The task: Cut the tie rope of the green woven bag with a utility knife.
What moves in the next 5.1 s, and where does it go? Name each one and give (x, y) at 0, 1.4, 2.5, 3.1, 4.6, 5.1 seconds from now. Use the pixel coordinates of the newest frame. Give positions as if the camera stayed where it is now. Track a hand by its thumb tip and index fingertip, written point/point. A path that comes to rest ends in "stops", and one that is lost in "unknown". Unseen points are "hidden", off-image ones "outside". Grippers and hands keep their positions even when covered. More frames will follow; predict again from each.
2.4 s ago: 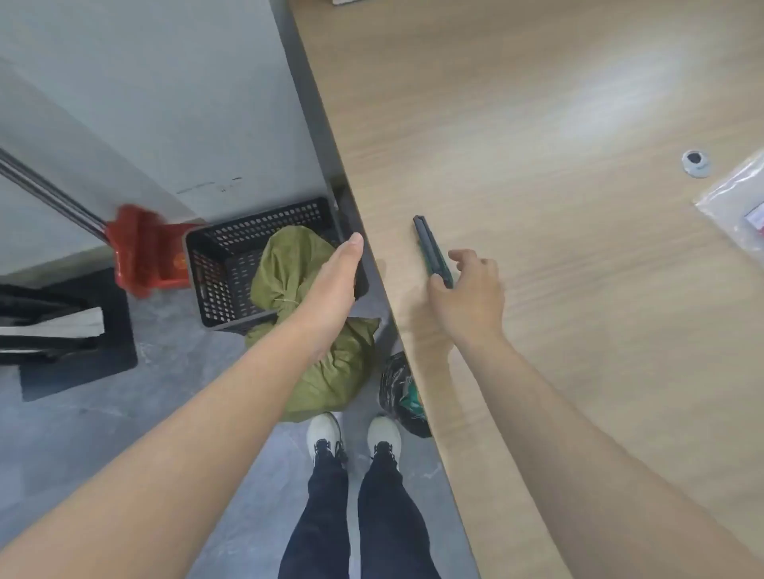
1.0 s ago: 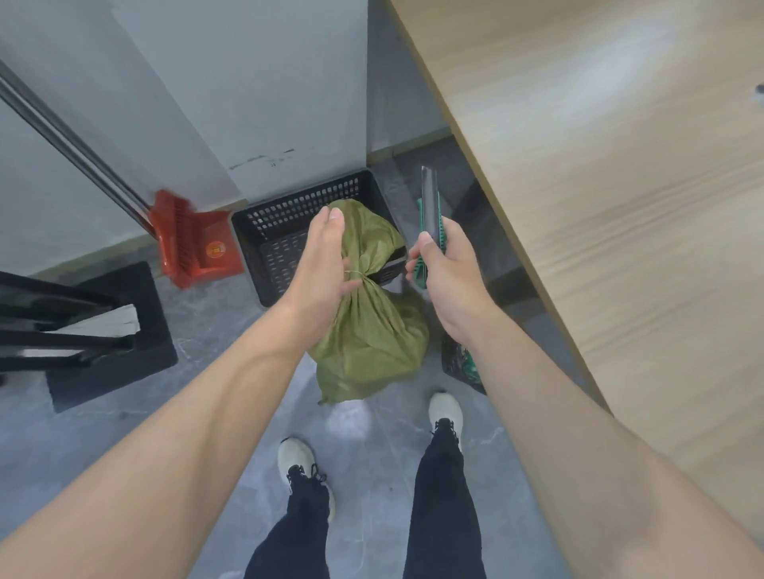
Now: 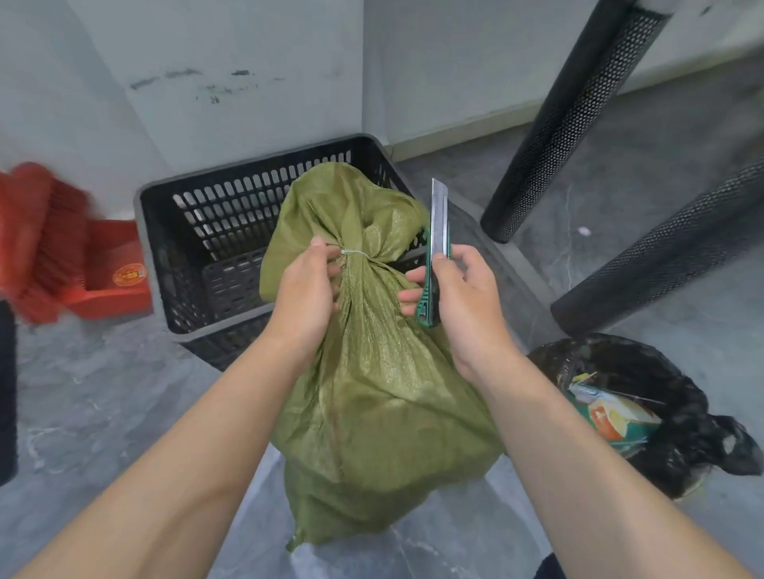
green and black utility knife: (434, 257) (427, 289) (428, 285) (423, 284) (465, 264) (519, 276)
green woven bag: (364, 364) (388, 355) (389, 356) (381, 361) (401, 375) (378, 335)
thin white tie rope: (353, 252) (359, 240) (367, 241) (367, 245) (402, 277) (432, 227)
left hand: (316, 237)/(343, 245) (362, 236)/(358, 244) (372, 252)/(368, 233) (378, 251)/(372, 261) (401, 267)/(404, 276) (419, 192)/(428, 205)
right hand: (440, 257)/(429, 255) (422, 297)/(422, 269) (419, 293)/(428, 272) (416, 293)/(426, 267) (459, 251)/(455, 262) (537, 239)/(504, 269)

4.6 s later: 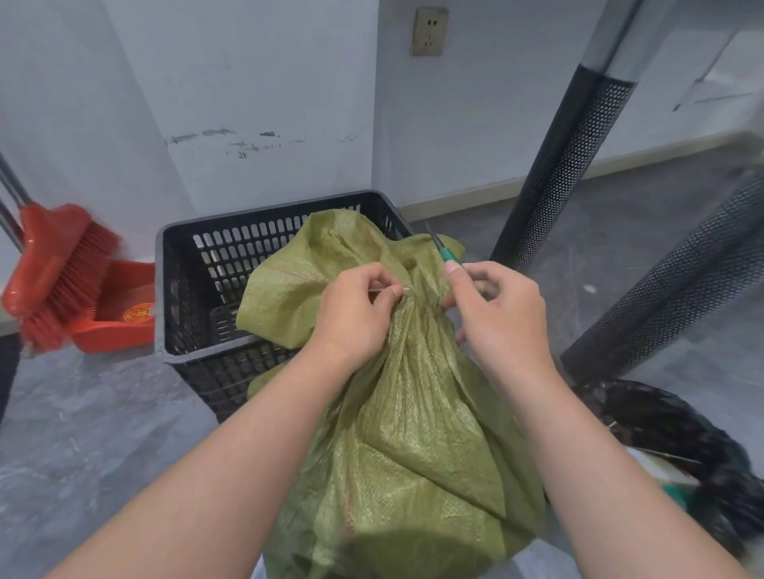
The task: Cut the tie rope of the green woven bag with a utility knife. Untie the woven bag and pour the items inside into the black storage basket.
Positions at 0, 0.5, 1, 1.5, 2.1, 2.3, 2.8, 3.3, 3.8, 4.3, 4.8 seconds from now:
green and black utility knife: (456, 267) (504, 288) (536, 324) (499, 358) (479, 404) (479, 404) (475, 407) (474, 411) stops
green woven bag: (400, 412) (356, 371) stops
thin white tie rope: (398, 289) (426, 226) (526, 284) (512, 320) (488, 356) (487, 359) (488, 366) (512, 359) (719, 415) (691, 397) hidden
left hand: (398, 284)/(401, 292) (411, 198)/(420, 208) (517, 279)/(521, 287) (487, 337)/(494, 340) (468, 384)/(477, 380) (467, 390)/(477, 383) (474, 394)/(475, 384) (487, 378)/(500, 387) (585, 413)/(600, 408) (623, 387)/(630, 386) (455, 348)/(472, 359)
right hand: (452, 260)/(449, 275) (529, 256)/(500, 289) (537, 330)/(528, 329) (499, 372)/(501, 351) (483, 425)/(488, 404) (482, 428)/(484, 406) (477, 415)/(481, 411) (503, 353)/(481, 363) (654, 420)/(650, 425) (702, 466)/(698, 483) (491, 395)/(501, 396)

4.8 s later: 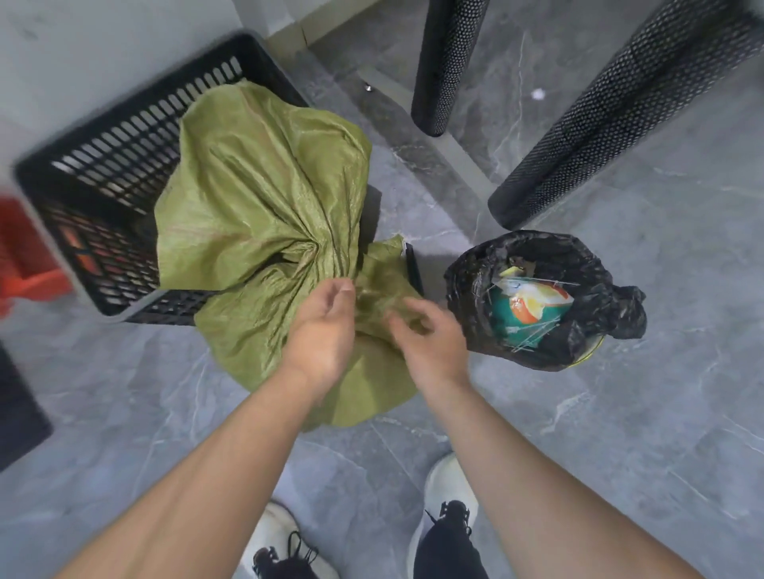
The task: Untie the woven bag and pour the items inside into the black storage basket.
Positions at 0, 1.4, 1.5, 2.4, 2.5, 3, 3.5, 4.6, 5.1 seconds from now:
green woven bag: (292, 263) (224, 322) (217, 324) (177, 272) (173, 269) (205, 242) (195, 233) (171, 213) (170, 191)
left hand: (345, 283)/(360, 290) (122, 282)/(110, 276) (74, 264)/(24, 233) outside (9, 101)/(1, 30) outside/(14, 7) (16, 70)/(15, 16) outside outside
right hand: (384, 310)/(400, 298) (189, 281)/(199, 273) (159, 252)/(157, 202) outside outside outside outside (1, 49)/(71, 22) (155, 79)/(199, 60)

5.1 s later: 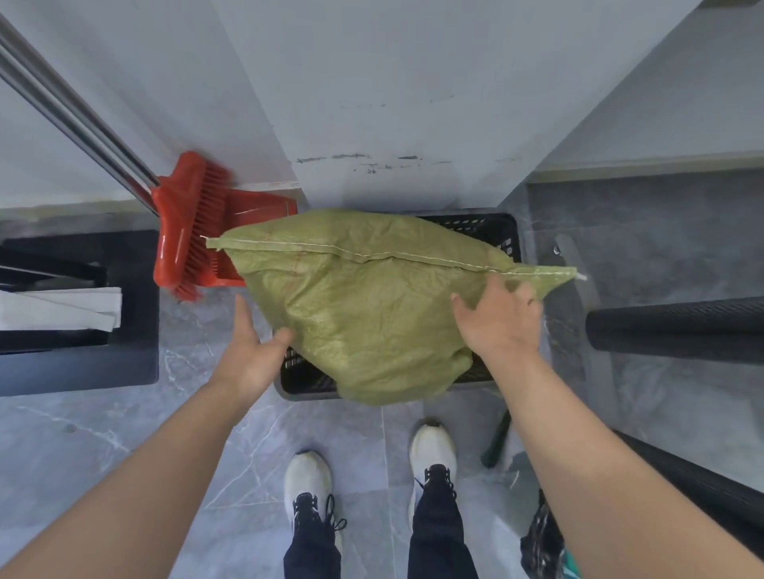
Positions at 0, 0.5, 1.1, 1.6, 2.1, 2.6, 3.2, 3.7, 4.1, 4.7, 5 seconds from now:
green woven bag: (376, 304) (383, 306) (378, 319) (457, 379) hidden hidden hidden hidden hidden hidden hidden
left hand: (295, 324)/(234, 288) (289, 242)/(296, 245) (295, 275)/(309, 261) (260, 213)/(287, 152) unknown
right hand: (454, 295)/(489, 284) (495, 265)/(510, 263) (494, 279)/(532, 220) (624, 275)/(625, 223) unknown

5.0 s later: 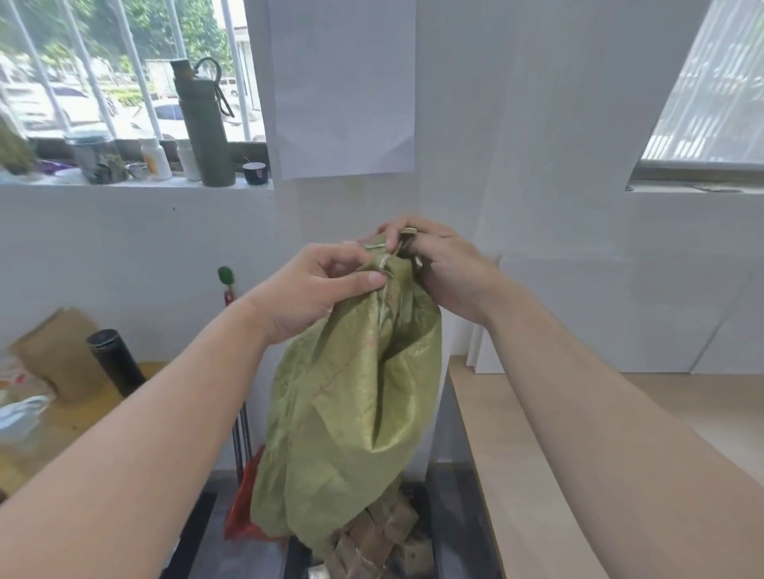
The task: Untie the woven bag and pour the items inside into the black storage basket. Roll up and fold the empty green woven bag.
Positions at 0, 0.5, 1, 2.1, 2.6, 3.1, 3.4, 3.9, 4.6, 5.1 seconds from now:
green woven bag: (352, 400) (321, 454) outside outside outside outside outside outside outside outside
left hand: (384, 280)/(387, 281) (318, 248)/(319, 253) (248, 311)/(249, 323) outside/(344, 358) outside outside outside/(435, 538) (403, 575)/(392, 539) (438, 546)/(453, 562) outside/(435, 500)
right hand: (393, 253)/(391, 251) (343, 342)/(357, 337) (280, 516)/(314, 429) (491, 568)/outside (557, 574)/(570, 498) outside/(454, 467) (500, 536)/(467, 495) outside outside/(525, 466) (529, 559)/(506, 510)

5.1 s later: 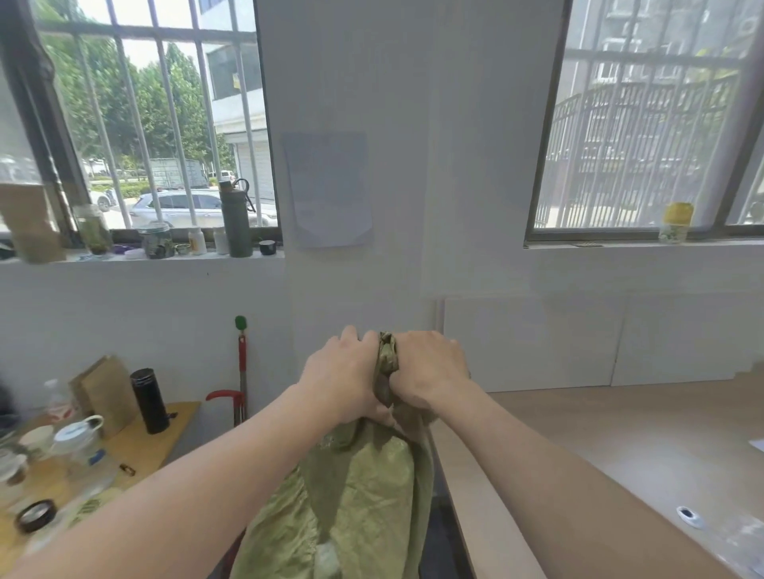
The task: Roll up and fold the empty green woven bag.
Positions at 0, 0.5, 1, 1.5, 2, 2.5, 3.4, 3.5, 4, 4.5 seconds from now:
green woven bag: (352, 472) (350, 453) (350, 428) (354, 450) (366, 432) (378, 437) (366, 439) (369, 439) (378, 439) (373, 446)
left hand: (394, 422)/(370, 356) (366, 378)/(372, 369) (364, 366)/(367, 359) (388, 388)/(371, 342) (366, 360)/(367, 354) (382, 359)/(368, 361) (371, 344)/(366, 330) (365, 335)/(359, 331) (388, 365)/(366, 342) (367, 349)/(374, 332)
right hand: (404, 369)/(398, 359) (409, 382)/(404, 379) (418, 357)/(401, 315) (401, 352)/(395, 346) (412, 367)/(408, 340) (433, 345)/(421, 336) (397, 367)/(399, 323) (397, 377)/(401, 306) (416, 344)/(405, 339) (399, 363)/(399, 344)

